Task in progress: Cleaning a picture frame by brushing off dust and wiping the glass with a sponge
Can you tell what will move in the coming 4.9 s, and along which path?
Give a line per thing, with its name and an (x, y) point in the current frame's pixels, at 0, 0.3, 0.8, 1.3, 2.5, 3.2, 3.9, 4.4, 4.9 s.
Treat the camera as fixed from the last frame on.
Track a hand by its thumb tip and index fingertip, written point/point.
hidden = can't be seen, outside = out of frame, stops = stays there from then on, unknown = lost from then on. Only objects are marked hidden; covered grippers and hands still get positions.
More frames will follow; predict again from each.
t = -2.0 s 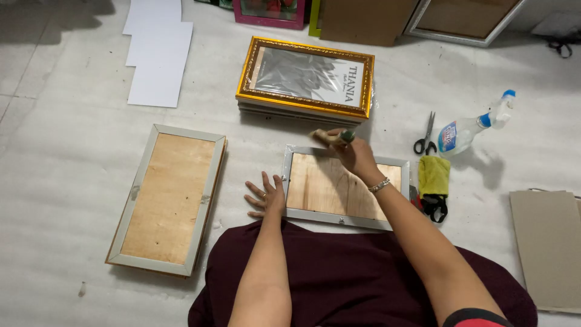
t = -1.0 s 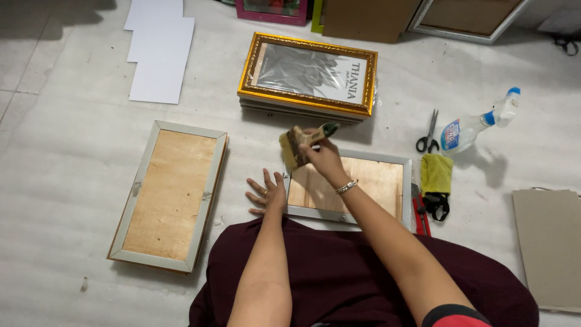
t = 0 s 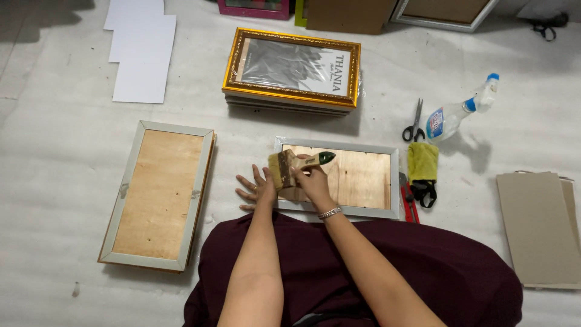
gold picture frame with wooden back: (336, 178) (336, 178) (336, 178) (336, 178) (336, 178) (336, 178) (336, 178) (335, 185) (345, 160)
wide wooden paintbrush: (297, 166) (382, 172) (300, 180) (413, 187) (421, 155) (389, 106) (389, 112) stops
left hand: (265, 167)/(253, 167) (266, 167)/(252, 168) (264, 167)/(253, 166) (267, 168)/(254, 169) (267, 167)/(253, 168) (268, 167)/(252, 169) (268, 169)/(252, 169) (272, 180)/(268, 171) (273, 172)/(265, 151)
right hand: (287, 167)/(295, 166) (377, 174)/(386, 174) (290, 183)/(297, 178) (408, 190)/(416, 186) (413, 156)/(421, 148) (374, 130)/(371, 114) (399, 185)/(402, 179) (392, 186)/(396, 178) (416, 179)/(423, 163)

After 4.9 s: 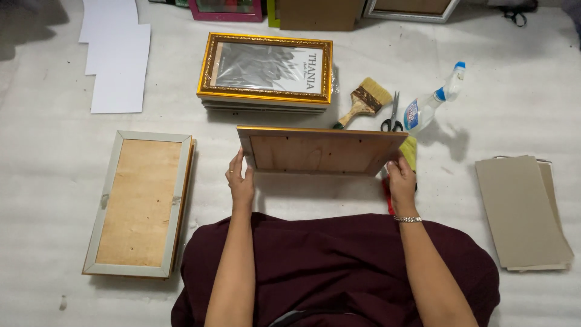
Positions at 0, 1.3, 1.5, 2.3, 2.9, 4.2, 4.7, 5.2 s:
gold picture frame with wooden back: (320, 152) (318, 170) (315, 170) (311, 167) (313, 168) (314, 176) stops
wide wooden paintbrush: (364, 102) (364, 102) (364, 102) (364, 102) (364, 102) (383, 189) (389, 189) (379, 138)
left hand: (252, 169)/(243, 149) (256, 172)/(253, 163) (258, 176)/(250, 164) (264, 181)/(247, 173) (267, 183)/(248, 172) (264, 191)/(251, 177) (253, 185)/(243, 183) (255, 184)/(247, 185)
right hand: (391, 166)/(397, 150) (378, 175)/(380, 165) (377, 178)/(380, 166) (366, 183)/(372, 175) (372, 178)/(379, 174) (390, 184)/(401, 178) (375, 192)/(377, 178) (368, 143)/(372, 128)

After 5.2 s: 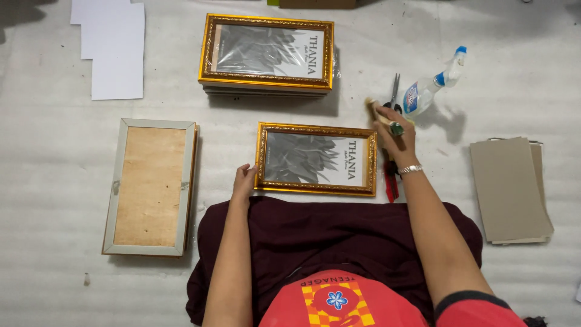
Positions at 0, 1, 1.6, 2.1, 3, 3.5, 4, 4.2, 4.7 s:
wide wooden paintbrush: (382, 116) (278, 125) (318, 175) (333, 154) (347, 136) (333, 141) (295, 154) (294, 161) (340, 162)
left hand: (257, 166)/(249, 167) (241, 157)/(252, 165) (243, 157)/(252, 164) stops
right hand: (371, 122)/(376, 107) (269, 124)/(274, 110) (315, 180)/(312, 167) (330, 160)/(329, 144) (340, 137)/(349, 128) (335, 144)/(335, 130) (289, 160)/(290, 145) (280, 160)/(295, 159) (349, 161)/(348, 154)

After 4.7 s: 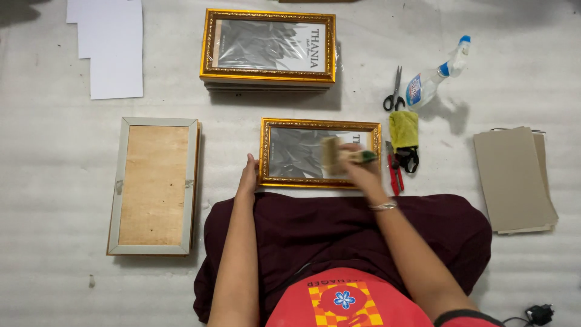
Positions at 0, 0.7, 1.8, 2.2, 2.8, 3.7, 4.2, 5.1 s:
wide wooden paintbrush: (343, 156) (406, 152) (363, 119) (309, 169) (290, 167) (286, 118) (366, 110) (368, 75)
left hand: (249, 152)/(259, 161) (250, 152)/(258, 161) (252, 153)/(259, 161) (251, 153)/(261, 162) (249, 153)/(260, 161) (223, 157)/(236, 159) (232, 154)/(243, 157) (239, 151)/(248, 157)
right hand: (352, 156)/(351, 148) (391, 156)/(399, 150) (360, 121)/(365, 121) (312, 166)/(311, 160) (291, 164)/(289, 158) (282, 121)/(288, 117) (359, 113)/(365, 105) (353, 97)/(358, 82)

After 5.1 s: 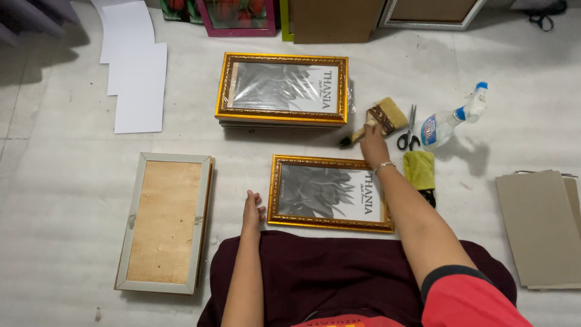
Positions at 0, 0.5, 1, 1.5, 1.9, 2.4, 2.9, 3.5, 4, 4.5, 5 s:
clear spray bottle with blue nozzle: (448, 122) (447, 123) (449, 142) (424, 208) (393, 212) (391, 212) (458, 125) (451, 129) stops
yellow sponge cloth with black straps: (419, 173) (419, 173) (419, 173) (419, 173) (419, 173) (419, 173) (419, 173) (417, 173) (422, 176) (302, 206) (305, 205)
left hand: (249, 190)/(258, 195) (251, 189)/(261, 194) (256, 192)/(266, 198) (257, 192)/(266, 199) (259, 194)/(267, 200) (259, 195)/(266, 202) (256, 191)/(265, 196) (260, 191)/(266, 197) stops
right hand: (364, 140)/(368, 126) (449, 106)/(476, 109) (464, 128)/(486, 118) (377, 194)/(391, 191) (348, 202)/(362, 196) (364, 186)/(372, 171) (463, 111)/(481, 104) (407, 170)/(426, 164) (425, 175)/(429, 159) (310, 212)/(298, 200) (313, 217)/(300, 207)

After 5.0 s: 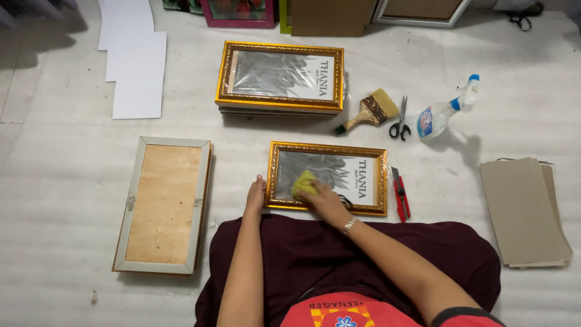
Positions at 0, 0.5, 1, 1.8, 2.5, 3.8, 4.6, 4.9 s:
yellow sponge cloth with black straps: (305, 184) (369, 187) (282, 174) (335, 170) (358, 161) (374, 167) (294, 183) (364, 180)
right hand: (311, 200)/(298, 190) (371, 200)/(365, 185) (288, 191)/(278, 180) (329, 188)/(328, 169) (356, 172)/(349, 161) (373, 185)/(370, 164) (307, 192)/(293, 187) (369, 193)/(357, 182)

